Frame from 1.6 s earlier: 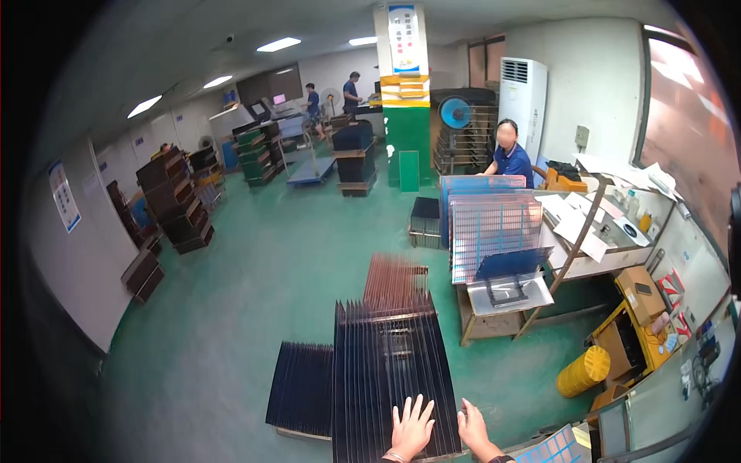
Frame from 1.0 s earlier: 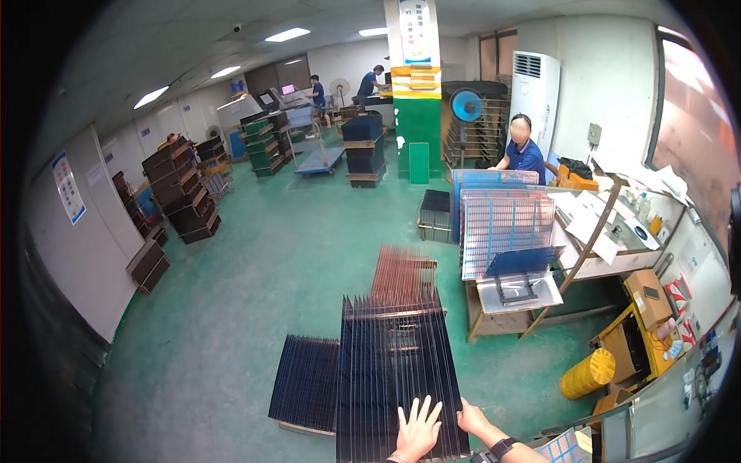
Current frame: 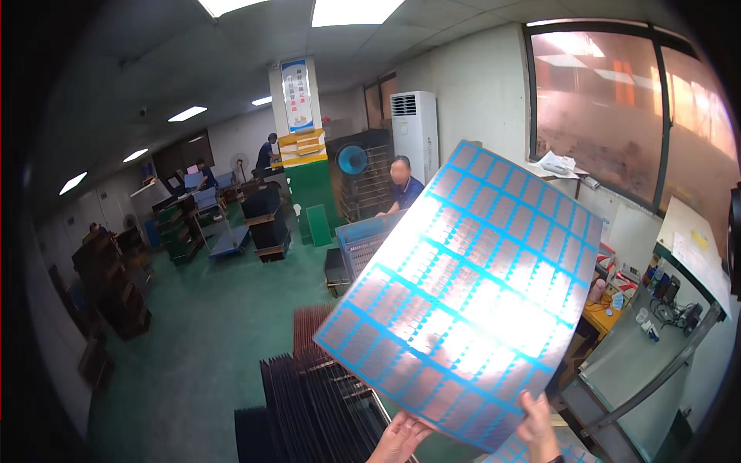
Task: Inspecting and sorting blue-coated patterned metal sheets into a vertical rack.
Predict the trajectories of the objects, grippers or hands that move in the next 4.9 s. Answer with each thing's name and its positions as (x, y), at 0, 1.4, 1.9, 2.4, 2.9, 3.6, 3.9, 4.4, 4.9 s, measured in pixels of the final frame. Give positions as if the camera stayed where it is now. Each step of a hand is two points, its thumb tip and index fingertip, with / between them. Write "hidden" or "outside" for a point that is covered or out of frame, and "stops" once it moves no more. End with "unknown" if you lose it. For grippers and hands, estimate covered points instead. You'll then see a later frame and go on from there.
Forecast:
blue-patterned copper sheet: (469, 295) (401, 386) (393, 389) (381, 398) (393, 405) (393, 403) (402, 400) (406, 404) (422, 413)
left hand: (416, 423)/(422, 410) (308, 437)/(309, 429) (288, 430)/(301, 427) (262, 437)/(276, 442) (256, 441)/(266, 447) (262, 439)/(276, 444) (272, 439)/(279, 440) (286, 443)/(291, 443) (314, 442)/(321, 429)
right hand: (523, 393)/(524, 375) (540, 415)/(546, 397) (538, 396)/(534, 386) (517, 420)/(517, 401) (509, 426)/(510, 405) (513, 419)/(514, 401) (523, 413)/(522, 396) (542, 396)/(537, 386) (568, 391)/(564, 387)

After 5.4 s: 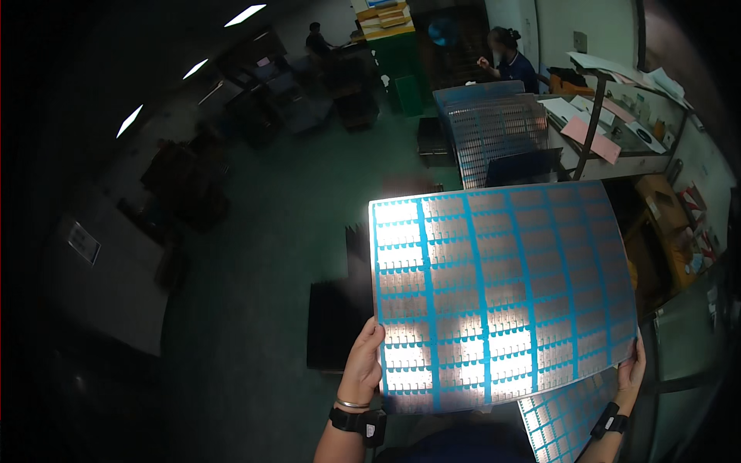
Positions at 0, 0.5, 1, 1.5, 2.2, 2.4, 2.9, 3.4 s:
blue-patterned copper sheet: (507, 295) (499, 282) (521, 298) (520, 304) (504, 281) (504, 278) (512, 270) (516, 262)
left hand: (380, 326)/(389, 312) (347, 321)/(350, 308) (366, 307)/(363, 285) (380, 316)/(388, 292) (379, 333)/(380, 307) (379, 336)/(380, 310) (378, 341)/(378, 317) (390, 335)/(391, 310)
right hand: (641, 336)/(636, 329) (641, 287)/(640, 278) (668, 266)/(661, 252) (652, 321)/(644, 310) (644, 327)/(637, 316) (638, 326)/(632, 315) (632, 327)/(628, 322) (620, 329)/(614, 324)

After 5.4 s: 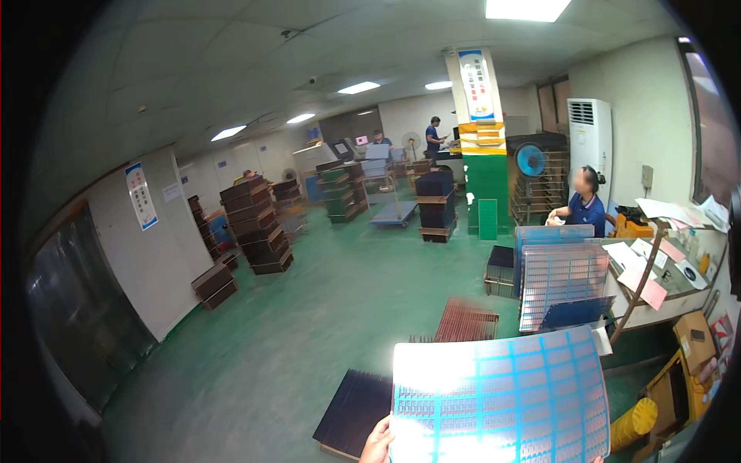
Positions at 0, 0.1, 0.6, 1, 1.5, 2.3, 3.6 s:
blue-patterned copper sheet: (504, 405) (505, 406) (498, 403) (497, 385) (492, 395) (491, 388) (515, 399)
left hand: (399, 430)/(402, 416) (397, 429)/(399, 415) (392, 409)/(396, 396) (377, 396)/(381, 382) (372, 416)/(376, 406) (358, 417)/(363, 413) (383, 435)/(391, 439)
right hand: outside/(594, 458) outside/(596, 456) (596, 452)/(595, 449) (600, 439)/(599, 433) (597, 451)/(589, 448) (599, 454)/(586, 450) (611, 454)/(602, 442)

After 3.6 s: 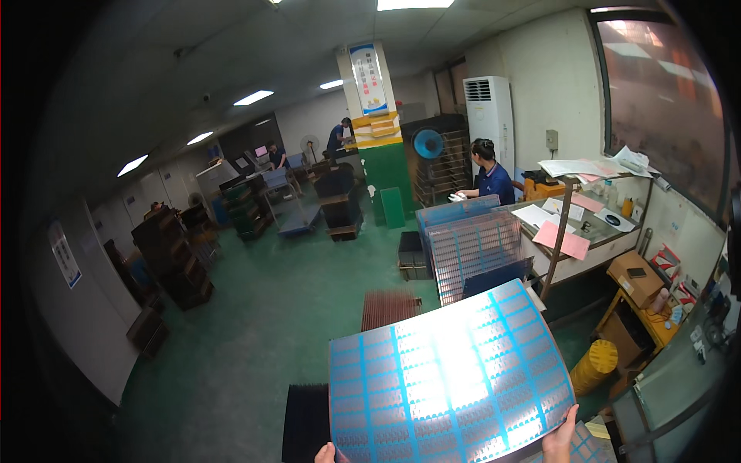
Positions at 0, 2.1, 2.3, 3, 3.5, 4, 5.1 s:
blue-patterned copper sheet: (449, 380) (433, 392) (433, 394) (432, 402) (420, 388) (439, 399) (489, 404)
left hand: (332, 444)/(341, 446) (291, 446)/(300, 456) (291, 448)/(299, 458) (288, 450)/(297, 461) (277, 444)/(291, 452) (294, 426)/(299, 425) (365, 429)/(375, 416)
right hand: (577, 403)/(563, 395) (543, 433)/(544, 414) (537, 435)/(540, 414) (530, 437)/(532, 417) (571, 402)/(562, 411) (593, 369)/(589, 363) (610, 394)/(591, 385)

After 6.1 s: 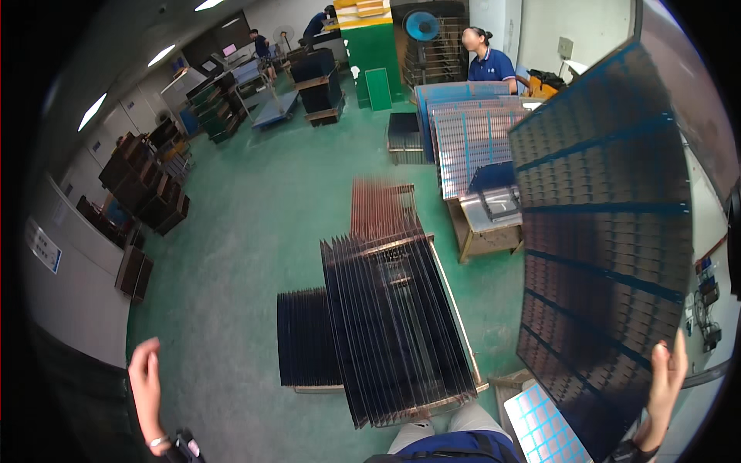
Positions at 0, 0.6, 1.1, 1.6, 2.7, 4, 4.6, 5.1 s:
blue-patterned copper sheet: (602, 249) (494, 282) (483, 286) (471, 287) (445, 315) hidden hidden hidden
blue-patterned copper sheet: hidden hidden hidden hidden hidden (414, 235) (417, 284) (407, 293)
left hand: (157, 359)/(160, 351) (457, 338)/(454, 323) (454, 344)/(448, 324) (460, 343)/(449, 336) (452, 341)/(445, 341) (344, 349)/(357, 334) (309, 365)/(316, 354) (295, 378)/(300, 367)
right hand: (656, 352)/(667, 324) (531, 327)/(533, 299) (513, 321)/(514, 281) (493, 313)/(490, 273) (458, 327)/(458, 304) (513, 301)/(500, 286) (582, 285)/(572, 270) (572, 295)/(563, 278)

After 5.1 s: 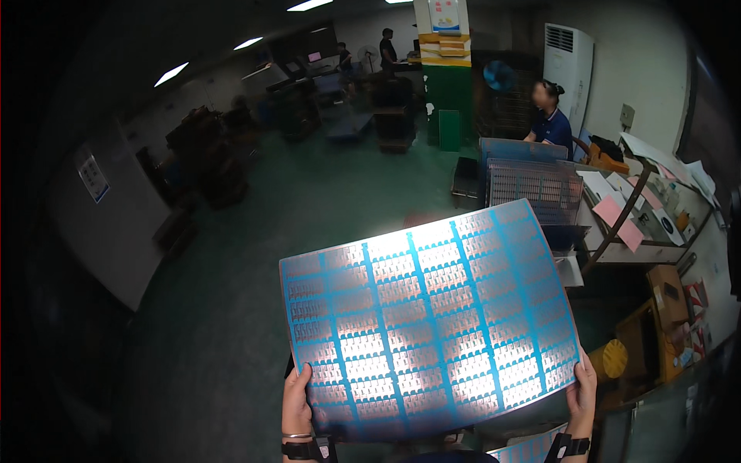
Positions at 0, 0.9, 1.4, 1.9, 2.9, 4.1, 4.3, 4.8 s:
blue-patterned copper sheet: (431, 321) (439, 330) (458, 343) (460, 345) (446, 326) (438, 275) (435, 284) (451, 294)
left hand: (307, 365)/(315, 357) (300, 369)/(308, 364) (335, 367)/(345, 354) (351, 360)/(363, 347) (299, 356)/(295, 345) (395, 369)/(393, 350) (374, 369)/(374, 350) (361, 372)/(364, 356)
right hand: (579, 361)/(575, 344) (585, 360)/(575, 344) (602, 357)/(594, 344) (602, 362)/(595, 352) (608, 332)/(604, 327) (503, 364)/(494, 343) (562, 343)/(553, 333) (547, 343)/(539, 334)

